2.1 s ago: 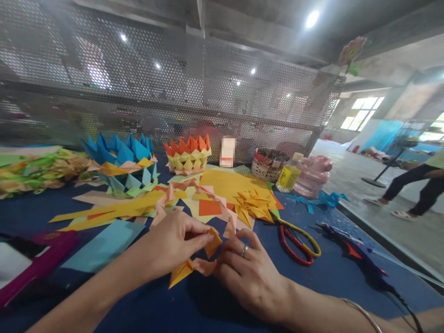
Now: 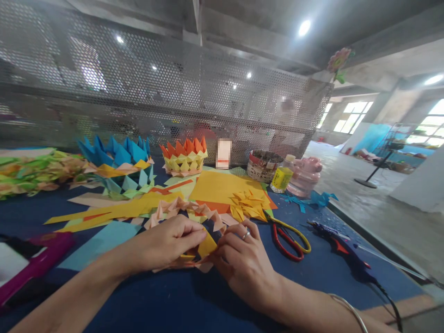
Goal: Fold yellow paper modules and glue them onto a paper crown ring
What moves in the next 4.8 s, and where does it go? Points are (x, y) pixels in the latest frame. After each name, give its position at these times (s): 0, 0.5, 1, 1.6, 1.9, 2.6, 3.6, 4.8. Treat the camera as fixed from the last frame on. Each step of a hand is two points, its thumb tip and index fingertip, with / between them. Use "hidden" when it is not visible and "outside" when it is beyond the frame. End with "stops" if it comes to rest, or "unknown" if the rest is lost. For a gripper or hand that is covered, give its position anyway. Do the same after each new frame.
peach paper crown ring: (187, 235) (188, 234) (188, 235) (189, 236) (190, 238) (193, 241) (190, 244) (192, 225)
folded yellow paper module: (207, 244) (206, 249) (208, 245) (207, 248) (206, 250) (212, 253) (213, 259) (190, 237)
right hand: (215, 249)/(220, 261) (215, 250)/(220, 259) (211, 253)/(219, 256) (209, 256)/(218, 251) (208, 260)/(217, 249) (212, 262)/(222, 256) (216, 273)/(211, 265) (206, 264)/(204, 230)

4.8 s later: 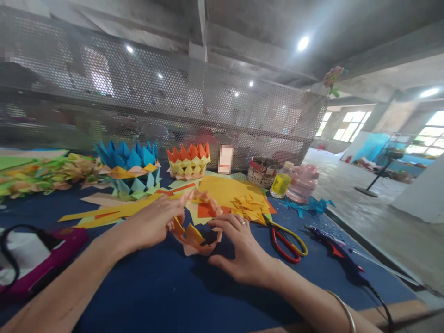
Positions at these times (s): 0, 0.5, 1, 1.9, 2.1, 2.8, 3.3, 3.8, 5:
left hand: (166, 223)/(181, 226) (194, 198)/(199, 196) (206, 226)/(207, 219) (198, 209)/(199, 208) (200, 209)/(203, 209) (199, 219)/(202, 216) (190, 243)/(189, 233) (194, 236)/(188, 245) (193, 238)/(189, 247)
right hand: (209, 261)/(208, 229) (235, 221)/(241, 229) (239, 216)/(234, 224) (261, 309)/(262, 317) unknown

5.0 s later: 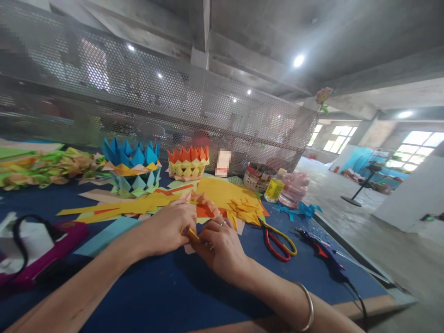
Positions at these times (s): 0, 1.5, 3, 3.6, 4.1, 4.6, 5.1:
blue hot glue gun: (322, 249) (325, 249) (223, 213) (221, 214) (221, 214) (301, 216) (316, 241)
left hand: (193, 234)/(190, 243) (193, 239)/(197, 232) (188, 235)/(199, 240) (186, 235)/(197, 241) (189, 234)/(198, 240) (192, 237)/(201, 240) (190, 240)/(203, 219)
right hand: (193, 240)/(200, 247) (332, 259)/(336, 266) (229, 231)/(233, 228) (225, 232)/(231, 230) (225, 231)/(231, 228) (301, 222)/(305, 234) (321, 245)/(326, 259)

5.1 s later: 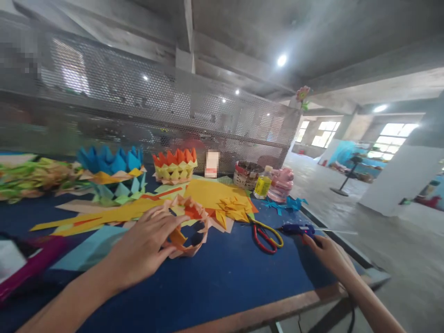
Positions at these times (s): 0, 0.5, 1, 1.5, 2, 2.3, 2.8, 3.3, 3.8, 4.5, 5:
peach paper crown ring: (185, 228) (183, 228) (179, 225) stops
left hand: (175, 241)/(188, 220) (168, 238)/(176, 224) (169, 239)/(173, 241) (165, 237)/(173, 241) (169, 240)/(176, 245) (166, 239)/(174, 247) (165, 239)/(170, 248) (167, 239)/(170, 241) (165, 236)/(171, 245) (162, 235)/(170, 242) (162, 234)/(169, 242)
right hand: (304, 234)/(309, 247) (196, 246)/(197, 243) (174, 244)/(181, 243) (173, 242)/(179, 248) (171, 246)/(181, 244) (171, 243)/(179, 245) (171, 247)/(177, 251) (171, 245)/(180, 248) (171, 244)/(178, 247) (170, 246)/(180, 250) (167, 247)/(177, 245)

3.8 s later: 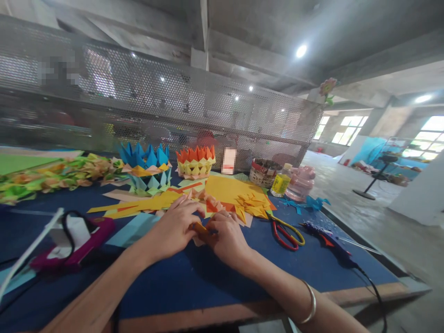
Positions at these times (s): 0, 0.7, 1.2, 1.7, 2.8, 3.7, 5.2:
folded yellow paper module: hidden hidden hidden hidden hidden (245, 212) (227, 208)
left hand: (194, 226)/(200, 234) (191, 225)/(199, 231) (191, 223)/(198, 231) (193, 224)/(198, 232) (181, 211)/(191, 212) (217, 226)/(225, 221) (218, 212)/(223, 205)
right hand: (199, 234)/(205, 237) (198, 235)/(207, 239) (196, 236)/(204, 234) (198, 237)/(205, 235) (217, 230)/(217, 236) (249, 209)/(251, 215) (233, 209)/(235, 222)

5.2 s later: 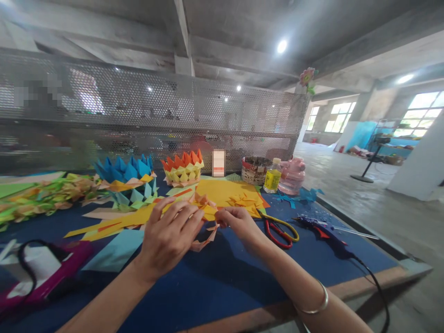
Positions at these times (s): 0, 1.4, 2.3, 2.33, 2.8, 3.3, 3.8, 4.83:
folded yellow paper module: (210, 213) (204, 213) (200, 225) (201, 225) (175, 197) (185, 203) (185, 204) (188, 211)
blue hot glue gun: (323, 231) (323, 231) (323, 231) (323, 231) (319, 227) (325, 220) (284, 215) (234, 222)
left hand: (200, 219)/(204, 210) (205, 218)/(208, 216) (206, 229)/(209, 227) (206, 230)/(209, 228) (183, 197)/(180, 194) (192, 205)/(191, 201) (192, 205)/(190, 202) (193, 210)/(184, 218)
right hand: (217, 212)/(221, 226) (209, 223)/(208, 225) (213, 241)/(210, 243) (214, 242)/(211, 243) (325, 232)/(331, 236) (327, 228)/(328, 232) (281, 227)/(278, 228) (234, 229)/(238, 220)

